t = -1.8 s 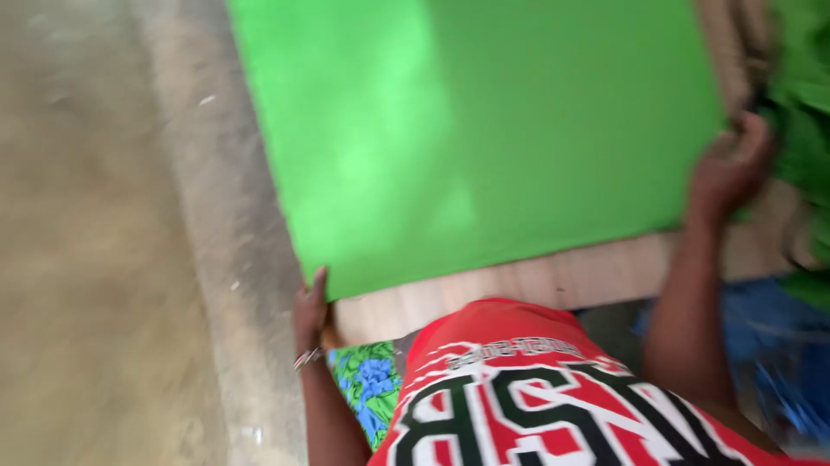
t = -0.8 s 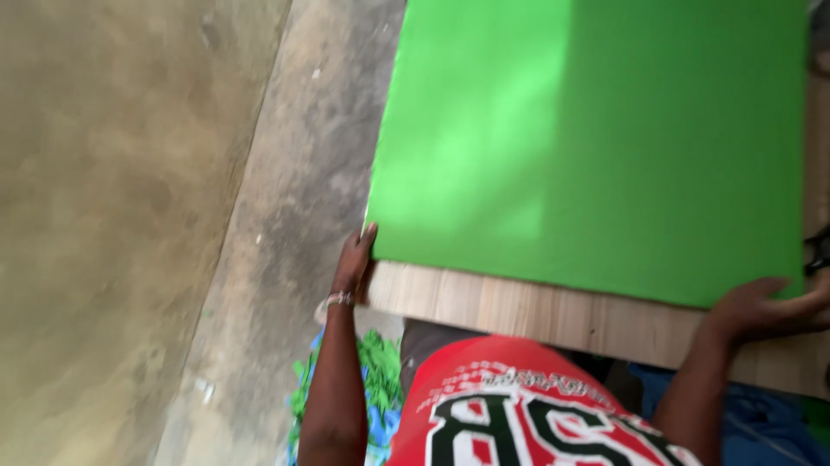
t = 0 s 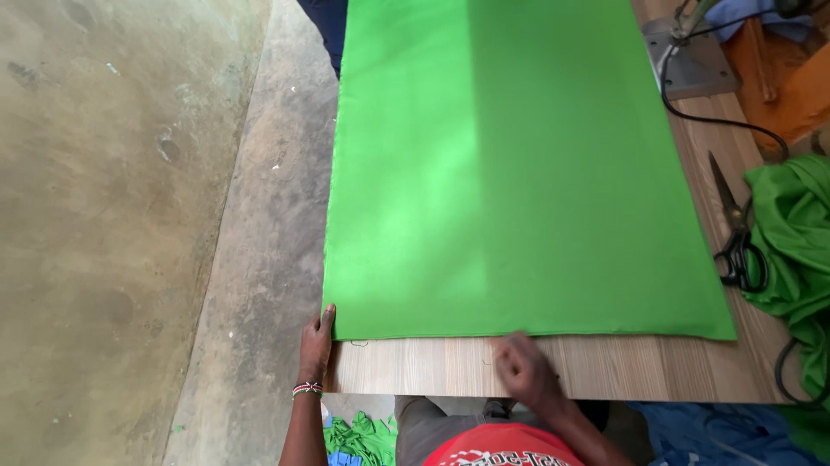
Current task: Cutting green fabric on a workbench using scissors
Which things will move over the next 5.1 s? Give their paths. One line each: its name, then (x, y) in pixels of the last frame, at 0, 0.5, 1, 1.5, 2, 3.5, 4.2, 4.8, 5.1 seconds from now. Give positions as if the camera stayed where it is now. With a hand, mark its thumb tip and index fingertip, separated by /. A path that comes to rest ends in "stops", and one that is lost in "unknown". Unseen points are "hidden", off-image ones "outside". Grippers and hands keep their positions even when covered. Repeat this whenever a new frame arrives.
green fabric sheet: hidden hidden hidden hidden hidden (150, 132) (191, 220) (230, 248) (168, 309)
left hand: (331, 308)/(340, 315) (332, 308)/(340, 316) (327, 312)/(333, 319) (313, 310)/(324, 315) (309, 308)/(318, 308) (218, 338)/(227, 334) outside/(64, 205) (133, 384)/(140, 376) (11, 449)/(26, 436)
right hand: (503, 355)/(505, 361) (473, 357)/(468, 354) (466, 358)/(461, 354) (354, 373)/(348, 368) (327, 350)/(326, 344) (249, 343)/(248, 338) (152, 174)/(185, 170) (256, 323)/(270, 315) (273, 376)/(301, 363)

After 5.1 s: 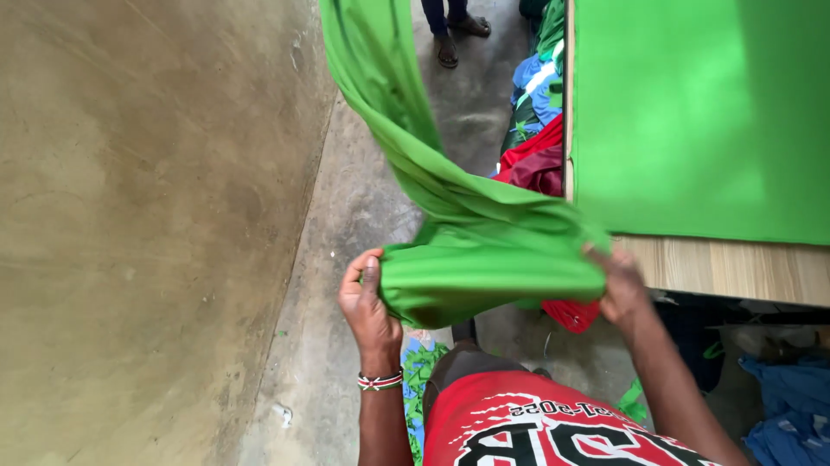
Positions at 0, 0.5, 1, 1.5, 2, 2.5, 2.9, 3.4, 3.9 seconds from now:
green fabric sheet: (434, 175) (457, 202) (470, 179) (513, 159) (543, 163) (520, 156) (503, 132) (508, 142) (507, 150)
left hand: (371, 260)/(374, 253) (344, 317)/(347, 309) (322, 263)/(324, 256) (501, 226)/(499, 223) (572, 266)/(561, 256) (447, 232)/(448, 222) (525, 230)/(526, 223) (512, 230)/(519, 227) (523, 247)/(524, 251)
right hand: (574, 241)/(581, 239) (540, 402)/(533, 397) (542, 400)/(521, 382) (546, 347)/(557, 357) (549, 295)/(567, 301) (661, 237)/(656, 240) (544, 266)/(548, 266) (566, 255)/(573, 252) (539, 273)/(539, 264)

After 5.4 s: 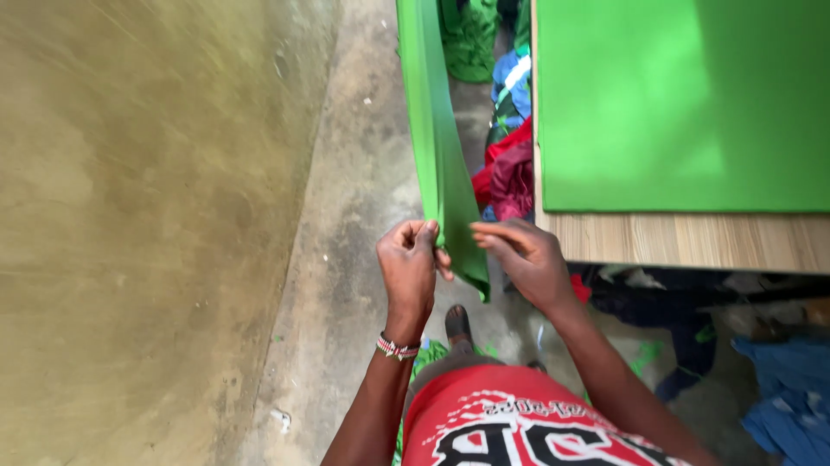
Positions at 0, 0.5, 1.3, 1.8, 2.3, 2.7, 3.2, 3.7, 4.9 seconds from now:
green fabric sheet: (436, 129) (409, 68) (230, 74) (456, 28) outside outside outside (766, 9) (746, 51)
left hand: (431, 224)/(440, 236) (316, 9)/(311, 36) unknown
right hand: (485, 238)/(476, 228) (467, 235)/(465, 240) (500, 259)/(503, 255) (702, 167)/(708, 173) outside outside outside outside outside

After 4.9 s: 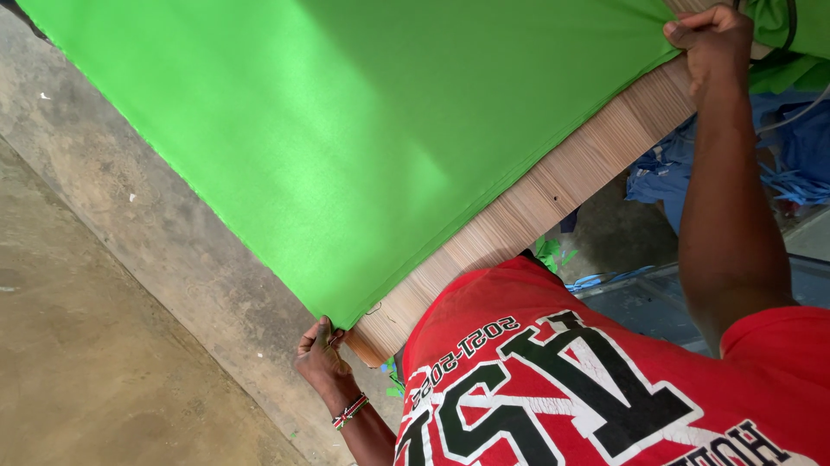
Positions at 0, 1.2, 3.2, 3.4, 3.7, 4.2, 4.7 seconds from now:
green fabric sheet: (350, 97) (363, 117) (412, 235) stops
black-handled tailor's scissors: hidden hidden hidden hidden (561, 82) (518, 124) (512, 162)
left hand: (324, 320)/(322, 323) (328, 324)/(327, 327) (408, 208)/(368, 197) (415, 235)/(402, 234) (434, 233)/(441, 229) (442, 229)/(446, 224) (444, 228)/(444, 221)

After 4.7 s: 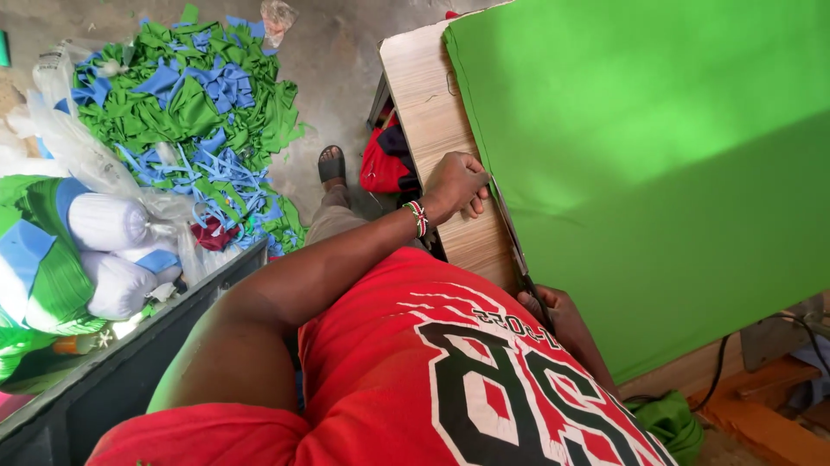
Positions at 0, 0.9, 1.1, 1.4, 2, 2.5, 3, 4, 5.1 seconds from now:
black-handled tailor's scissors: (517, 256) (520, 239) (521, 233) (518, 230) (513, 213) (514, 200) (513, 182) (507, 143) (520, 187)
left hand: (488, 176)/(488, 178) (491, 179)/(492, 181) (491, 178)/(491, 178) (492, 179)/(493, 182) (492, 180)/(493, 181) (494, 181)/(495, 182) (493, 184)/(496, 188) (492, 183)/(497, 188) (430, 137)/(438, 135)
right hand: (512, 296)/(518, 314) (519, 278)/(529, 296) (518, 268)/(531, 288) (513, 263)/(528, 287) (511, 246)/(521, 266) (512, 226)/(519, 250) (515, 208)/(515, 233) (512, 168)/(514, 199) (514, 225)/(532, 249)

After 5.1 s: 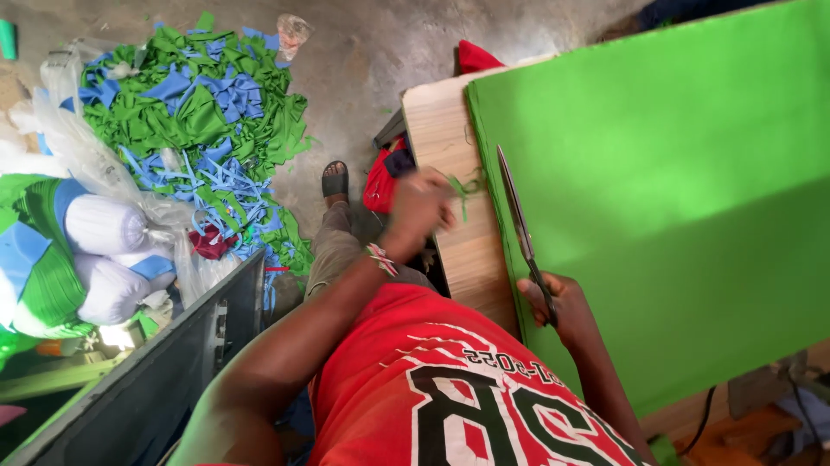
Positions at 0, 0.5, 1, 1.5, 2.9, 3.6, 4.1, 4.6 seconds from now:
black-handled tailor's scissors: (527, 246) (527, 315) (538, 387) (536, 404) (539, 347) (540, 333) (537, 322) (549, 372)
left hand: (443, 189)/(450, 187) (451, 177)/(450, 175) (508, 294)/(506, 292) (520, 314)/(516, 311) (519, 311)/(513, 304) (521, 319)/(518, 313) (521, 326)/(519, 322) (485, 309)/(485, 313)
right hand: (518, 283)/(533, 307) (517, 356)/(530, 361) (531, 433)/(535, 441) (527, 443)/(532, 452) (532, 386)/(540, 396) (535, 366)/(546, 384) (533, 356)/(548, 375) (543, 414)/(552, 431)

